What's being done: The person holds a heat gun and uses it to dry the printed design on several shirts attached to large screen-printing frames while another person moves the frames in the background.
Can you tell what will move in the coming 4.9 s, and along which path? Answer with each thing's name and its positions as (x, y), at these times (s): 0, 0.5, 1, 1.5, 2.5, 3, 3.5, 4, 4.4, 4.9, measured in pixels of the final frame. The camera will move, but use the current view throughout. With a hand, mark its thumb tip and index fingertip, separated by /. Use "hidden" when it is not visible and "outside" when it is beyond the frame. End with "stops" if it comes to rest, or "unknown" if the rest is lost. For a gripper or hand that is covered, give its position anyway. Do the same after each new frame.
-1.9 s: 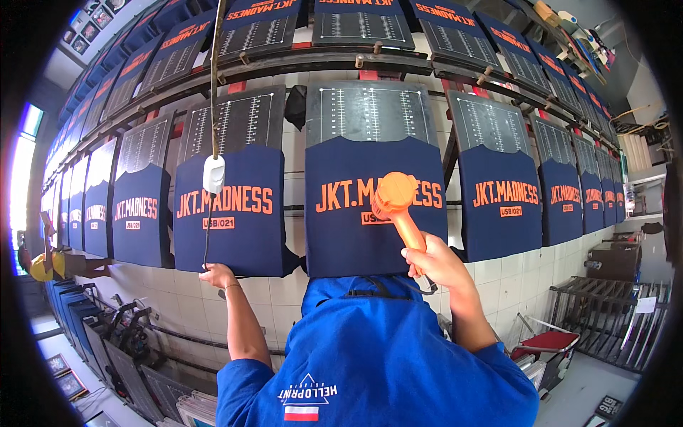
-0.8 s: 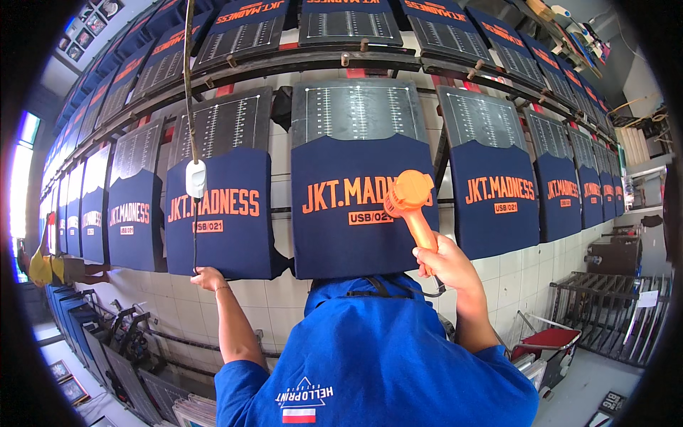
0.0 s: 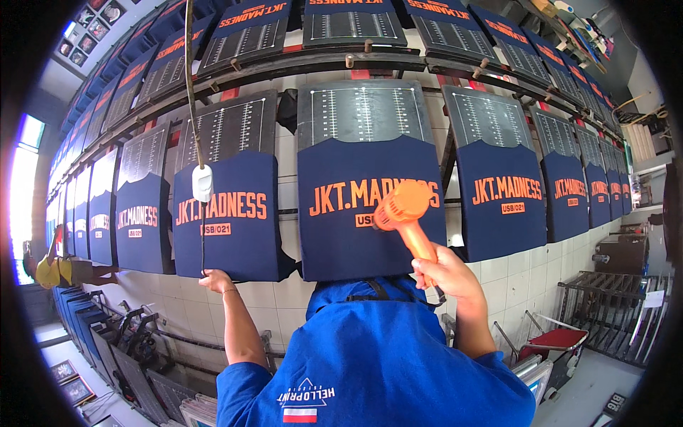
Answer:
orange heat gun: (407, 215) (309, 211) (223, 200) (241, 190) (241, 203) (238, 214) (228, 208) (224, 202) (232, 192) (219, 185)
power cord with white socket: (202, 184) (187, 227) (118, 210) (138, 218) (133, 207) (137, 204) (136, 204) (134, 197) (142, 202) (147, 206)
left hand: (202, 270)/(205, 278) (180, 286)/(178, 286) (120, 256)/(119, 254) (135, 262)/(133, 262) (140, 263)/(136, 260) (140, 264)/(135, 260) (141, 264)/(135, 261) (141, 260)/(138, 258) (140, 263)/(136, 260) (141, 265)/(136, 260)
right hand: (414, 261)/(415, 260) (319, 262)/(320, 257) (221, 237)/(227, 237) (234, 224)/(242, 228) (233, 242)/(241, 245) (231, 255)/(238, 257) (220, 248)/(230, 253) (217, 242)/(226, 246) (223, 230)/(230, 235) (213, 223)/(220, 225)

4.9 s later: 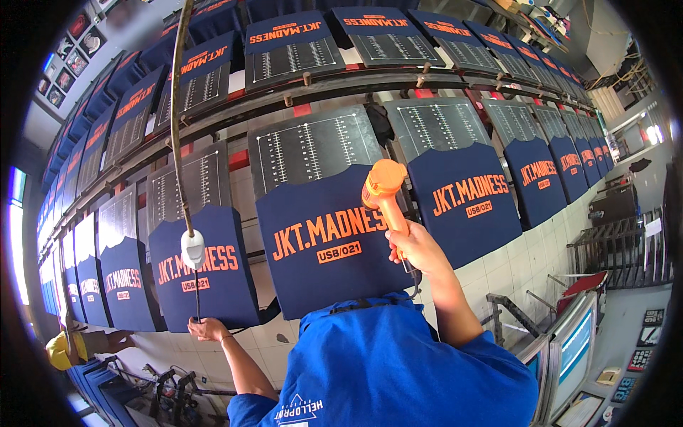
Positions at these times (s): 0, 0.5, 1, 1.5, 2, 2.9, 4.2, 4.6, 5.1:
orange heat gun: (386, 193) (387, 209) (382, 220) (364, 196) (374, 221) (348, 203) (323, 208) (334, 234) (321, 223)
power cord with white socket: (193, 249) (188, 244) (180, 244) (118, 273) (117, 250) (120, 252) (134, 219) stops
left hand: (200, 323)/(191, 318) (201, 323)/(191, 318) (199, 323)/(191, 318) (162, 332)/(161, 331) (151, 310)/(150, 309) (154, 314)/(155, 313) (182, 321)/(180, 334) (183, 321)/(193, 315) (182, 320)/(192, 316)
right hand: (388, 234)/(389, 236) (395, 249)/(397, 251) (394, 260)/(394, 260) (372, 233)/(375, 237) (381, 261)/(383, 263) (350, 244)/(354, 245) (333, 246)/(336, 248) (347, 274)/(351, 274) (337, 263)/(341, 264)

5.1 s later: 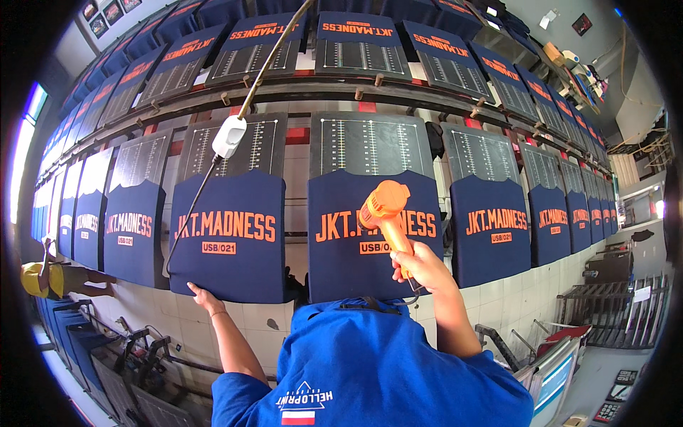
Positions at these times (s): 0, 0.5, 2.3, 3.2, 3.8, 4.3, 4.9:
orange heat gun: (386, 213) (383, 209) (347, 202) (331, 225) (339, 199) (334, 217) (379, 234)
left hand: (188, 281)/(197, 279) (189, 281)/(200, 279) (193, 286)/(200, 295) stops
right hand: (394, 253)/(394, 256) (389, 249)/(389, 252) (359, 240)/(361, 242) (349, 264)/(354, 263) (349, 237)/(353, 241) (345, 256)/(349, 258) (385, 273)/(387, 275)

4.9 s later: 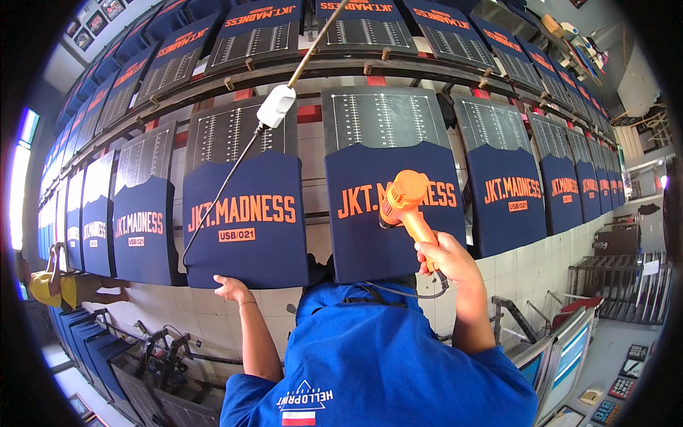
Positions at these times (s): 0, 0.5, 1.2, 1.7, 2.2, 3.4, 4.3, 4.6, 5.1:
orange heat gun: (407, 205) (410, 211) (431, 210) (444, 209) (457, 212) (273, 202) (276, 192) stops
power cord with white socket: (276, 106) (276, 106) (276, 106) (276, 106) (276, 106) hidden (92, 199) (97, 194) (90, 192)
left hand: (214, 275)/(221, 285) (214, 273)/(221, 283) (212, 275)/(220, 281) (212, 275)/(219, 281) (203, 248)/(177, 249) (65, 293)/(64, 295) (130, 270)/(128, 272) (139, 265)/(132, 275) (138, 264)/(131, 273)
right hand: (416, 244)/(417, 247) (418, 254)/(417, 254) (435, 248)/(435, 251) (445, 247)/(445, 249) (456, 250)/(454, 251) (270, 241)/(277, 244) (273, 231)/(276, 237) (273, 232)/(276, 237) (267, 232)/(273, 237)

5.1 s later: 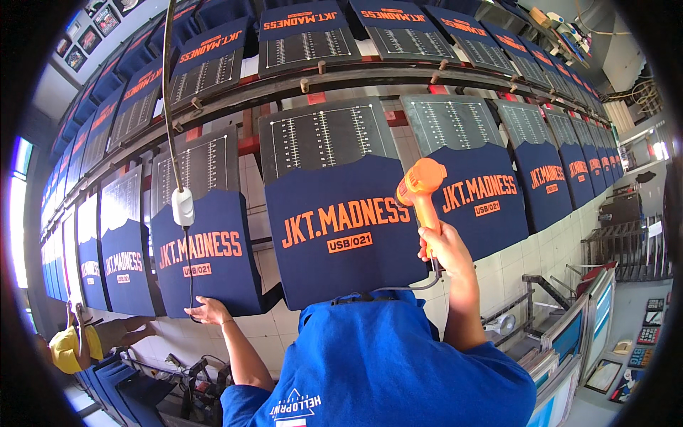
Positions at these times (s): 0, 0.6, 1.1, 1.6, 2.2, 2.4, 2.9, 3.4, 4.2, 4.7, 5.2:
orange heat gun: (422, 192) (432, 211) (417, 205) (409, 188) (397, 197) (400, 208) (391, 212) (376, 188) (369, 191) (354, 197) (352, 220)
power cord with white socket: (182, 206) (193, 208) (188, 205) (189, 202) (193, 205) (197, 201) (197, 201) (194, 200) (157, 236) (187, 212) (188, 210)
left hand: (196, 298)/(185, 310) (196, 297)/(185, 308) (196, 298)/(184, 308) (198, 298)/(184, 308) (197, 298)/(184, 309) (198, 297)/(185, 308) (197, 298)/(185, 308) (198, 298)/(185, 308) (186, 309)/(181, 323) stops
right hand: (423, 229)/(422, 234) (434, 250)/(433, 251) (423, 243)/(422, 247) (412, 224)/(410, 227) (408, 237)/(408, 239) (412, 247)/(413, 248) (401, 251)/(402, 253) (385, 226)/(386, 230) (376, 234)/(378, 236) (360, 238)/(364, 241) (360, 261)/(362, 263)

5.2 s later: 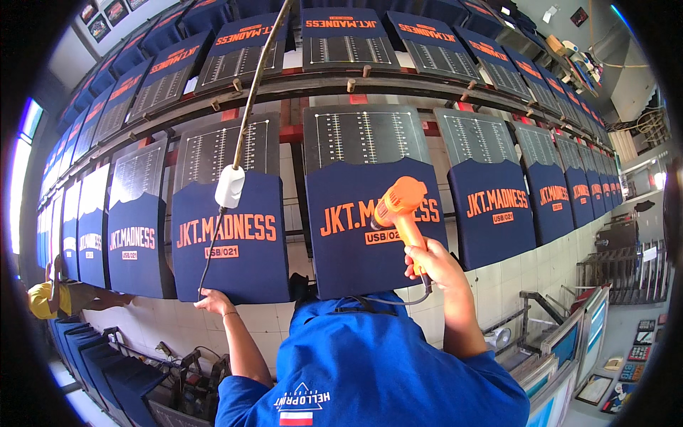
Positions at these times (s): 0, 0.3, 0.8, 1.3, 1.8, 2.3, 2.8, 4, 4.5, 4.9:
orange heat gun: (402, 210) (394, 191) (382, 190) (385, 213) (365, 209) (353, 192) (348, 201) (341, 194) (346, 225) (395, 225)
power cord with white socket: (229, 186) (238, 187) (236, 185) (233, 186) (241, 190) (239, 181) (245, 182) (241, 180) (238, 180) (229, 182)
right hand: (408, 248)/(407, 252) (398, 230)/(398, 233) (389, 228)/(388, 232) (392, 253)/(393, 255) (378, 249)/(380, 250) (362, 231)/(364, 234) (359, 243)/(362, 244) (351, 237)/(355, 236) (364, 263)/(368, 264) (406, 265)/(406, 264)

